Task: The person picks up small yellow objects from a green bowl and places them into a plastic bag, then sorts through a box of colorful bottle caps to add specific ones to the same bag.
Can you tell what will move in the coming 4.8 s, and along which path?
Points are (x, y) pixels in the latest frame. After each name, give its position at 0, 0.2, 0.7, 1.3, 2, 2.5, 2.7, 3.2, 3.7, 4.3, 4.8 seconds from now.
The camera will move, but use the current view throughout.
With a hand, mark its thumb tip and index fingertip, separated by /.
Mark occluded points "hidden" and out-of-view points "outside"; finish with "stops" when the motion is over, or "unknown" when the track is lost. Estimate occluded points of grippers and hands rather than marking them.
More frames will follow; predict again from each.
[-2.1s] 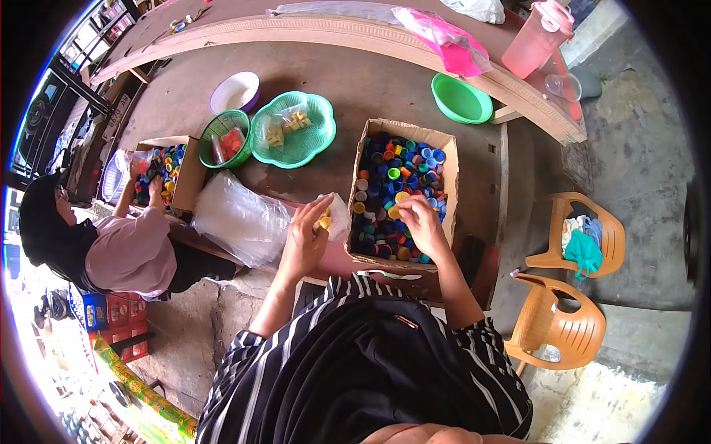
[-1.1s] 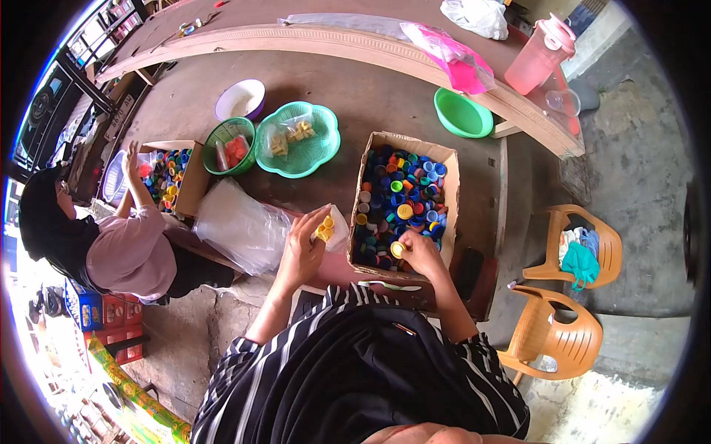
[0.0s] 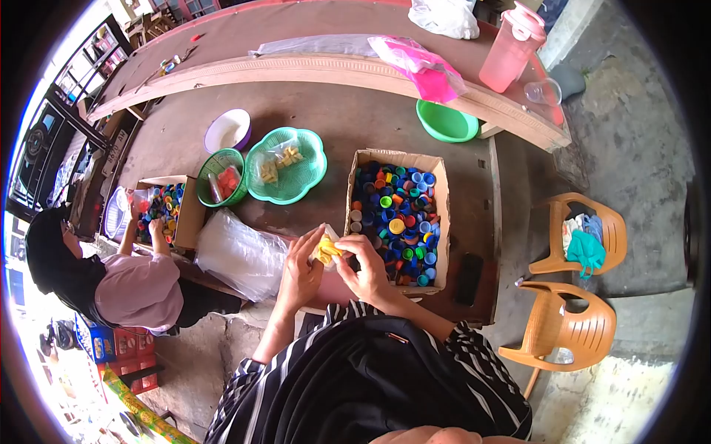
clear plastic bag of yellow caps: (325, 246) (324, 250) (321, 258) (319, 258) (303, 252) (323, 253) (319, 253) (304, 250) (298, 250) (303, 258) (306, 261)
left hand: (313, 262)/(323, 226) (305, 267)/(316, 230) (303, 274)/(314, 237) (302, 274)/(313, 237) (285, 262)/(289, 226) (311, 263)/(319, 228) (298, 263)/(304, 227) (270, 256)/(274, 224) (262, 247)/(258, 233) (292, 262)/(287, 244) (298, 266)/(294, 248)
right hand: (336, 261)/(336, 245) (344, 260)/(340, 244) (426, 258)/(413, 254) (422, 259)/(411, 259) (410, 258)/(413, 256) (341, 254)/(342, 246) (355, 239)/(354, 230) (417, 246)/(417, 245) (416, 245)/(416, 241) (406, 256)/(402, 252) (405, 253)/(409, 249)

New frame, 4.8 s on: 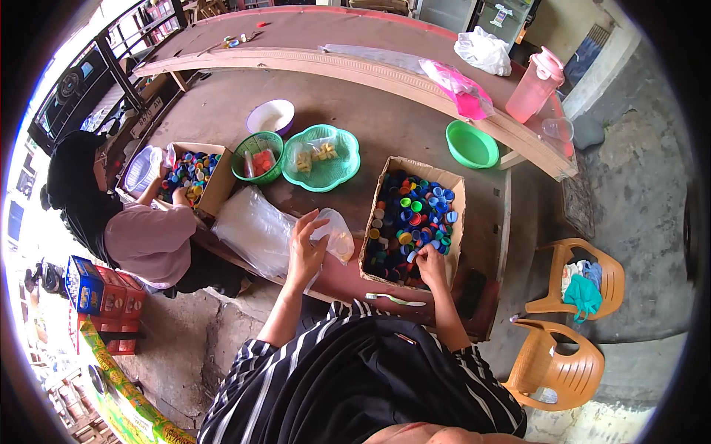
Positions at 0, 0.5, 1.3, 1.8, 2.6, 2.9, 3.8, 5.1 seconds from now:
clear plastic bag of yellow caps: (334, 235) (333, 235) (331, 221) (373, 214) (371, 206) (377, 218) (374, 215) (345, 215)
left hand: (326, 238)/(327, 220) (321, 239)/(324, 221) (327, 213)/(344, 196) (343, 164)/(361, 128) (331, 237)/(338, 229) (336, 243)/(344, 231) (336, 243)/(345, 231) (308, 214)/(323, 214)
right hand: (418, 255)/(422, 252) (411, 263)/(411, 257) (410, 255)/(411, 249) (350, 224)/(356, 216) (414, 260)/(417, 256) (398, 265)/(406, 259) (388, 224)/(398, 217) (397, 195)/(402, 199)

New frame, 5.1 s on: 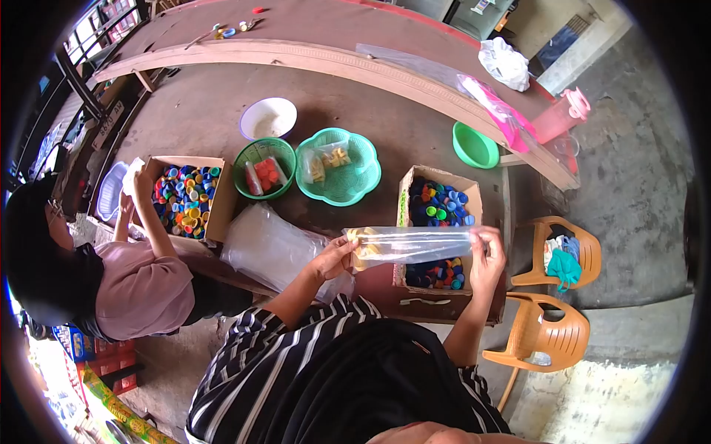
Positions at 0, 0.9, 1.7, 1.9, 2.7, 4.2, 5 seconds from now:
clear plastic bag of yellow caps: (409, 245) (369, 243) (374, 257) (353, 276) (346, 273) (351, 275) (353, 269)
left hand: (356, 241)/(368, 237) (355, 251)/(355, 212) (356, 259)/(360, 249) (335, 283)/(336, 276) (331, 271)/(325, 279) (335, 281)/(332, 276) (343, 276)/(342, 263)
right hand: (473, 233)/(475, 235) (378, 246)/(367, 234) (371, 274)/(377, 262) (352, 297)/(356, 286) (353, 289)/(367, 277) (353, 293)/(361, 284) (360, 285)/(367, 276)

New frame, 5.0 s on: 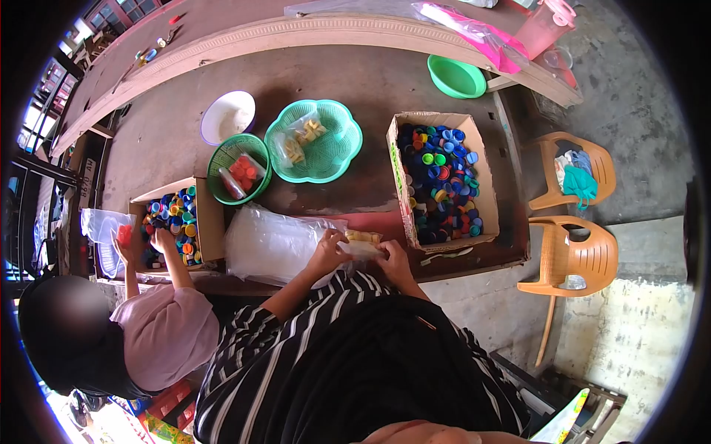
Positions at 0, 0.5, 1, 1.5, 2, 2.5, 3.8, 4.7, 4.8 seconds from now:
clear plastic bag of yellow caps: (361, 244) (364, 236) (369, 232) (357, 222) (316, 133) (318, 136) (312, 137) stops
left hand: (352, 255)/(347, 242) (351, 231)/(348, 230) (365, 231)/(360, 223) (353, 206)/(353, 212) (315, 120)/(314, 127) (316, 125)/(307, 127) (318, 255)/(312, 241) (308, 242)/(306, 233) (315, 241)/(311, 233)
right hand: (373, 259)/(378, 247) (377, 235)/(380, 233) (378, 226)/(379, 222) (371, 216)/(375, 198) (404, 218)/(410, 203) (399, 224)/(410, 202) stops

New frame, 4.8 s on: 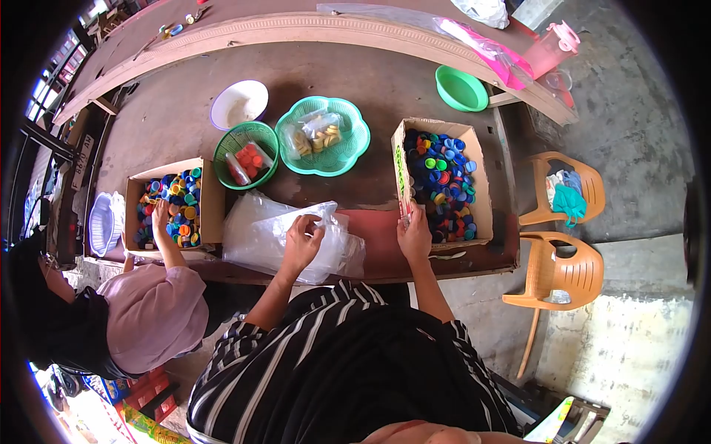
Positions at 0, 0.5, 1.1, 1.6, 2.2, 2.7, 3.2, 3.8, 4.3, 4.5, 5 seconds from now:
clear plastic bag: (302, 231) (325, 239) (349, 237) (360, 237) (374, 234) (389, 227) (397, 204) (411, 196) (415, 199) (415, 202) (413, 215)
yellow bottle cap: hidden hidden hidden hidden hidden hidden hidden hidden (442, 195) (436, 205) (420, 229)
left hand: (321, 229)/(318, 222) (342, 237)/(338, 236) (339, 232)/(339, 232) (349, 245)/(358, 229) (367, 244)/(373, 227) (382, 235)/(389, 214) (393, 214)/(401, 193) (401, 201)/(411, 183) (409, 206)/(421, 186) (411, 215)/(423, 195) (406, 229)/(418, 205)
right hand: (401, 222)/(414, 202) (361, 241)/(366, 236) (379, 242)/(383, 236) (464, 192)/(472, 196) (464, 189)/(464, 183) (461, 196)/(463, 194) (460, 202)/(465, 191) (448, 209)/(452, 196) (442, 205)/(451, 195) (427, 221)/(427, 203) (445, 189)/(461, 179)

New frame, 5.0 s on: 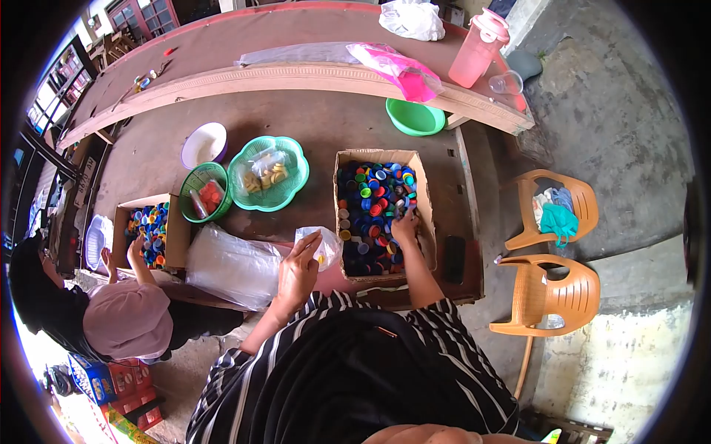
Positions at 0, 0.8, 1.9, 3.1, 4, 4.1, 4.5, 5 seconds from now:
clear plastic bag: (322, 248) (322, 235) (319, 239) (312, 229) (325, 239) (326, 238) (324, 233) (323, 229)
yellow bottle cap: (323, 261) (327, 247) (322, 252) hidden hidden hidden hidden hidden
yellow bottle cap: hidden hidden hidden (391, 215) (386, 221) (376, 220) hidden hidden
left hand: (309, 261)/(320, 238) (314, 252)/(319, 228) (315, 254)/(320, 234) (294, 242)/(307, 217) (311, 249)/(321, 228) (312, 249)/(322, 228) (309, 243)/(317, 222) (307, 237)/(314, 216)
right hand: (393, 219)/(412, 208) (405, 210)/(402, 206) (374, 253)/(378, 245) (407, 217)/(405, 211) (386, 226)/(387, 218) (377, 228)/(379, 219) (369, 212)/(370, 206) (403, 214)/(402, 205)

